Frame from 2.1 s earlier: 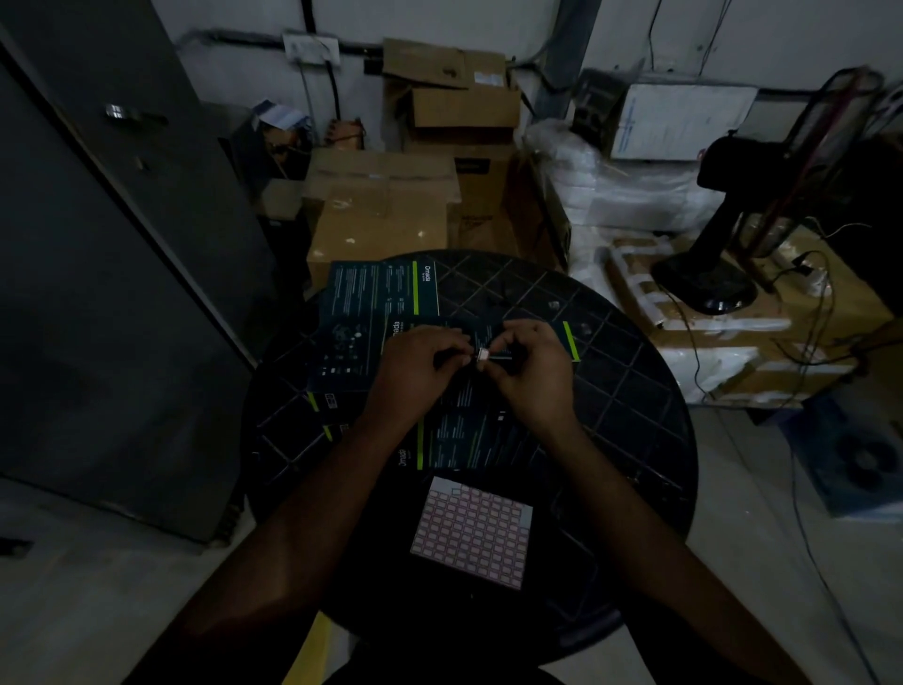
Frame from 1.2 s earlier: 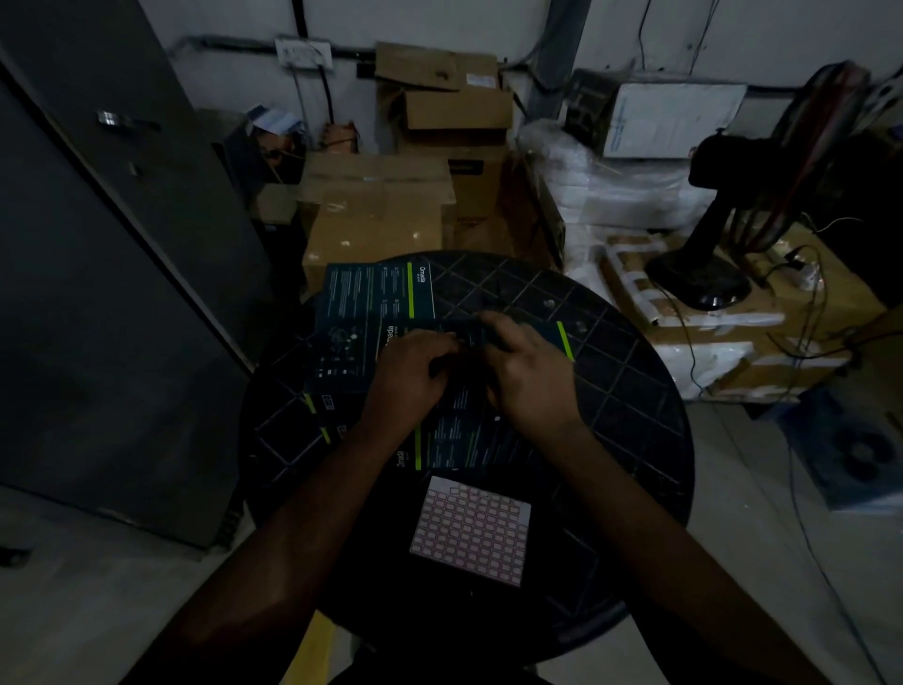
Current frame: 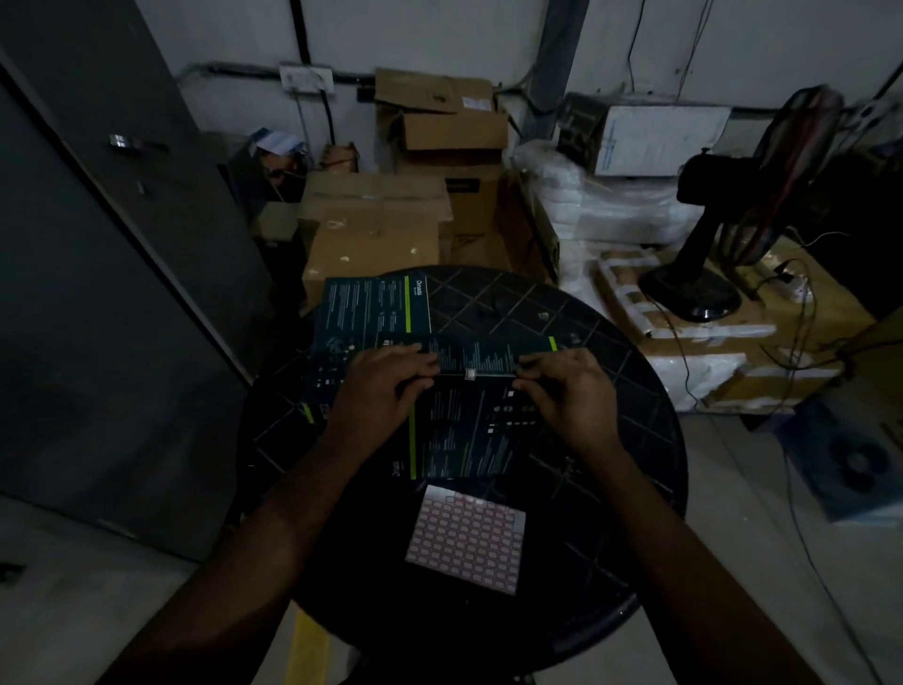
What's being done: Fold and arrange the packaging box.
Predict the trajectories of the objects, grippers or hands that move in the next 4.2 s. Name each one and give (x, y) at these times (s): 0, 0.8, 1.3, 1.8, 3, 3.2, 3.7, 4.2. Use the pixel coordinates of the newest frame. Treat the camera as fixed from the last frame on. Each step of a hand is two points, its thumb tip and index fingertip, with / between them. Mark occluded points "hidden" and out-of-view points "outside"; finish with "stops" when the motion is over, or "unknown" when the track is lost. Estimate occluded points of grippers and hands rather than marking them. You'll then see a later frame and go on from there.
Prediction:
teal PoE switch box: (468, 404) (483, 420) (484, 433) (524, 466) (474, 372) (529, 347) (598, 292) (585, 294)
small sticker: (470, 374) (470, 374) (470, 402) (503, 481) hidden hidden hidden hidden
left hand: (429, 380)/(435, 366) (391, 393)/(390, 384) (372, 368)/(376, 369) (395, 407)/(412, 423) (450, 449)/(454, 373) (494, 423)/(493, 365) (555, 375)/(533, 338) (535, 380)/(520, 347)
right hand: (518, 382)/(522, 376) (559, 393)/(561, 385) (569, 364)/(537, 381) (573, 402)/(565, 425) (510, 421)/(535, 361) (537, 413)/(561, 352) (579, 380)/(576, 339) (563, 382)/(566, 344)

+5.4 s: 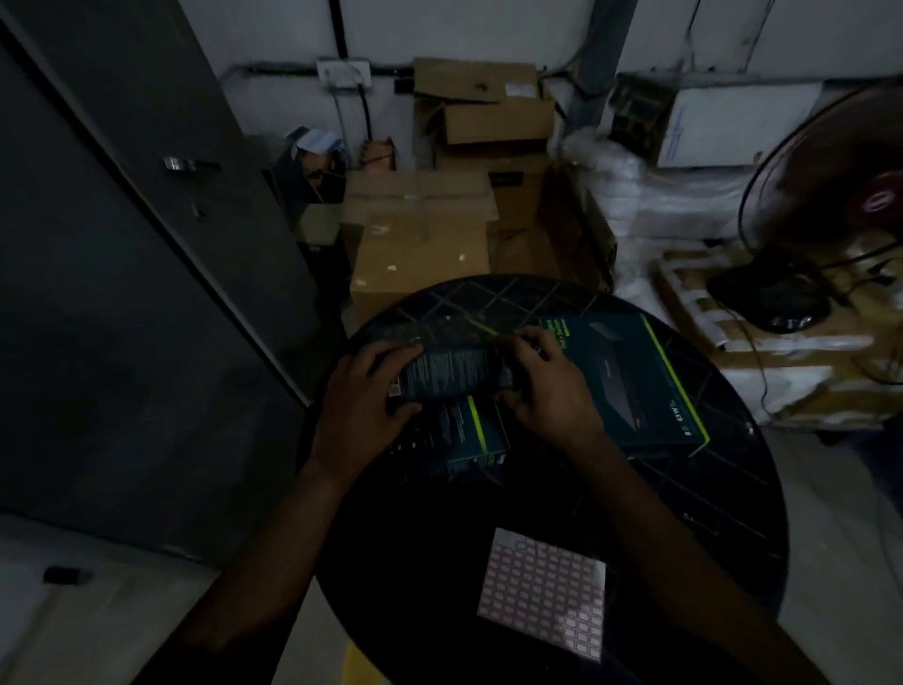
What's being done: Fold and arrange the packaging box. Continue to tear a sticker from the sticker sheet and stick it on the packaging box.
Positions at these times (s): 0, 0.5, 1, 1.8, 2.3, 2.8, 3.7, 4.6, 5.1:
teal access point box: (449, 384) (514, 442) (536, 479) (601, 495) (589, 476) (573, 482) (570, 472) (609, 477) (599, 475)
red and white sticker sheet: (545, 592) (545, 592) (545, 592) (545, 592) (545, 592) (545, 592) (545, 592) (545, 592) (545, 562)
left hand: (419, 408)/(417, 346) (484, 402)/(486, 355) (507, 451)/(484, 393) (542, 430)/(530, 341) (526, 428)/(496, 369) (560, 437)/(565, 360) (475, 436)/(478, 420) (553, 447)/(572, 375) (540, 452)/(564, 378)
right hand: (499, 393)/(498, 338) (590, 419)/(577, 328) (588, 472)/(557, 377) (574, 395)/(539, 411) (600, 435)/(564, 380) (571, 419)/(561, 392) (607, 428)/(601, 412) (610, 517)/(609, 468) unknown

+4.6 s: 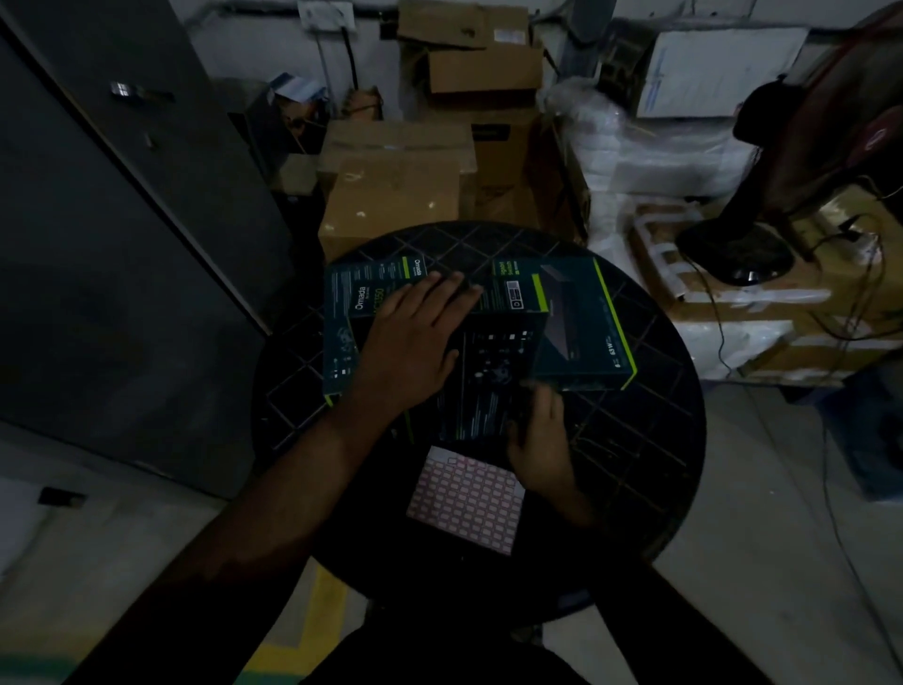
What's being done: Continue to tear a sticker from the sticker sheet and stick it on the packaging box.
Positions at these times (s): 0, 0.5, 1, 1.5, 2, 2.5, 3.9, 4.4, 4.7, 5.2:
teal access point box: (468, 356) (452, 349) (451, 338) (396, 396) stops
red and white sticker sheet: (467, 499) (464, 468) (461, 436) (461, 371) (467, 363) (459, 346) (447, 346) (458, 370) (460, 370) (470, 365)
left hand: (454, 352)/(470, 283) (442, 356)/(461, 285) (475, 312)/(477, 330) (454, 311)/(456, 298) (451, 309)/(460, 307) (455, 286)/(462, 296) (459, 293)/(469, 299) stops

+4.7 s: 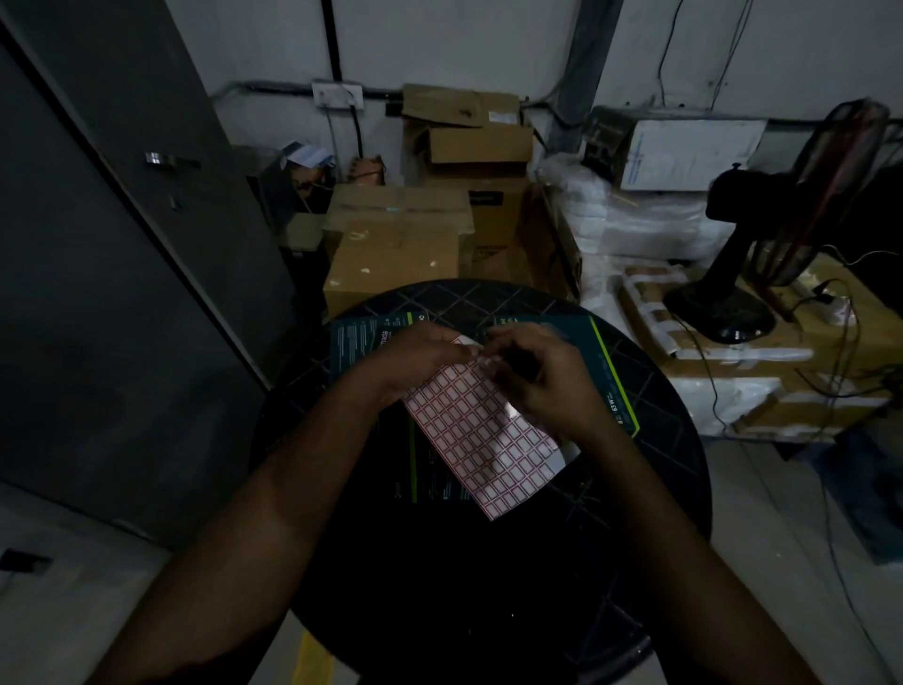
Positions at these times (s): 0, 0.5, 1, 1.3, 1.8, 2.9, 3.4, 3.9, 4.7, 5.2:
red and white sticker sheet: (484, 429) (494, 424) (490, 425) (491, 423) (491, 413) (484, 415) (487, 415) (485, 405) (476, 425) (471, 420)
left hand: (473, 350)/(485, 357) (475, 352)/(485, 356) (474, 355)/(486, 358) (476, 353)/(484, 360) (480, 370)/(486, 361) (474, 374)/(481, 364) (480, 364)/(486, 356) (470, 345)/(480, 349) (469, 385)/(480, 365) (471, 373)/(482, 356)
right hand: (488, 364)/(488, 350) (500, 352)/(496, 360) (500, 355)/(491, 360) (505, 371)/(497, 345) (500, 369)/(499, 354) (496, 373)/(494, 364) (511, 375)/(509, 353) (534, 377)/(530, 356) (507, 369)/(504, 360) (495, 367)/(490, 348)

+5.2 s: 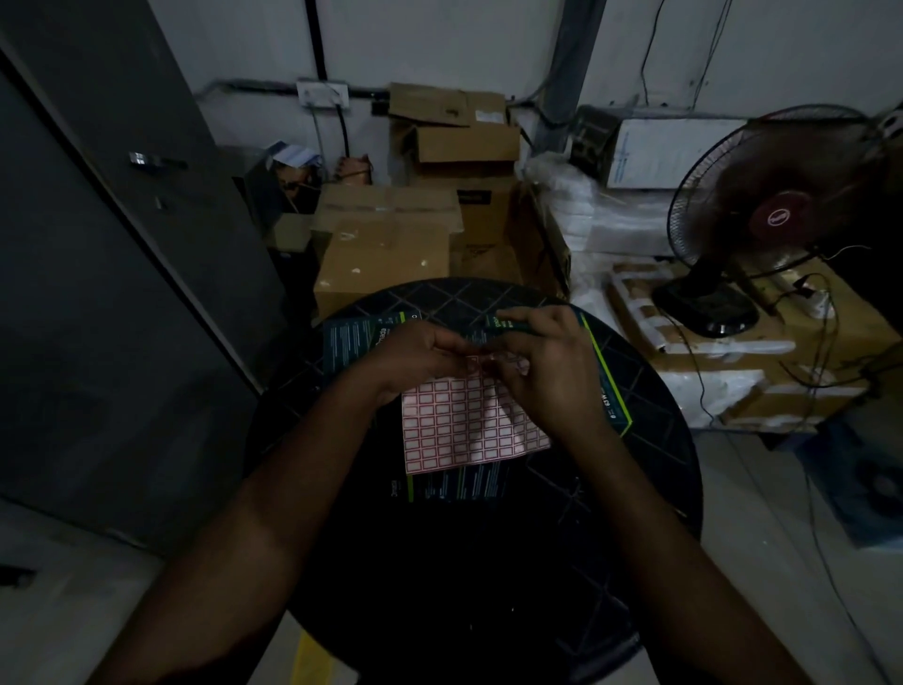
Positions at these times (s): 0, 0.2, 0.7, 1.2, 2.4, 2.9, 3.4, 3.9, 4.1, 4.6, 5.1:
teal access point box: (451, 483) (451, 483) (451, 483) (451, 483) (451, 483) (451, 483) (466, 431) (468, 425) (465, 424) (431, 450) (398, 452)
red and white sticker sheet: (473, 417) (470, 414) (470, 409) (471, 405) (488, 427) (485, 434) (483, 540) (486, 565) stops
small sticker: hidden hidden hidden hidden (495, 359) (511, 374) (490, 502) (487, 474) (483, 430) hidden hidden
left hand: (470, 371)/(480, 354) (470, 368)/(478, 353) (471, 360)/(475, 351) (469, 360)/(479, 350) (472, 366)/(482, 359) (471, 372)/(480, 365) (471, 365)/(481, 357) (469, 368)/(479, 360) (454, 364)/(472, 354) (434, 377)/(455, 325) (440, 361)/(458, 329)
right hand: (493, 364)/(488, 346) (492, 362)/(490, 348) (489, 360)/(490, 349) (493, 352)/(493, 358) (504, 351)/(510, 366) (511, 387)/(516, 394) (489, 507)/(499, 519) (495, 475)/(492, 480) (495, 429)/(483, 436) (483, 380)/(482, 373) (478, 387)/(490, 385)

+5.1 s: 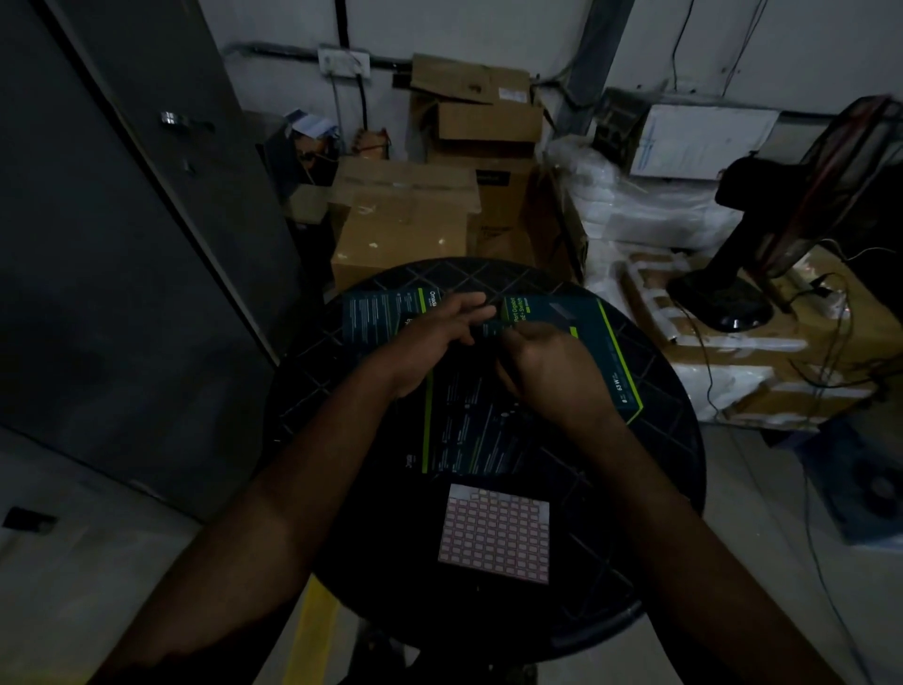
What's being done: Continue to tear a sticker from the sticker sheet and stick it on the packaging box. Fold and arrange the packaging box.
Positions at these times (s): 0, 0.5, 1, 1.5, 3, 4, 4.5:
teal access point box: (468, 395) (460, 394) (463, 395) (469, 394) (486, 394) (481, 383) (484, 386)
left hand: (470, 332)/(487, 303) (469, 336)/(487, 304) (476, 331)/(487, 313) (461, 336)/(487, 313) (496, 358)/(495, 351) (414, 343)/(419, 330) (395, 342)/(404, 319)
right hand: (504, 359)/(517, 358) (497, 361)/(510, 361) (500, 340)/(507, 355) (495, 356)/(500, 353) (505, 358)/(507, 347) (539, 355)/(543, 347) (542, 405)/(555, 352)

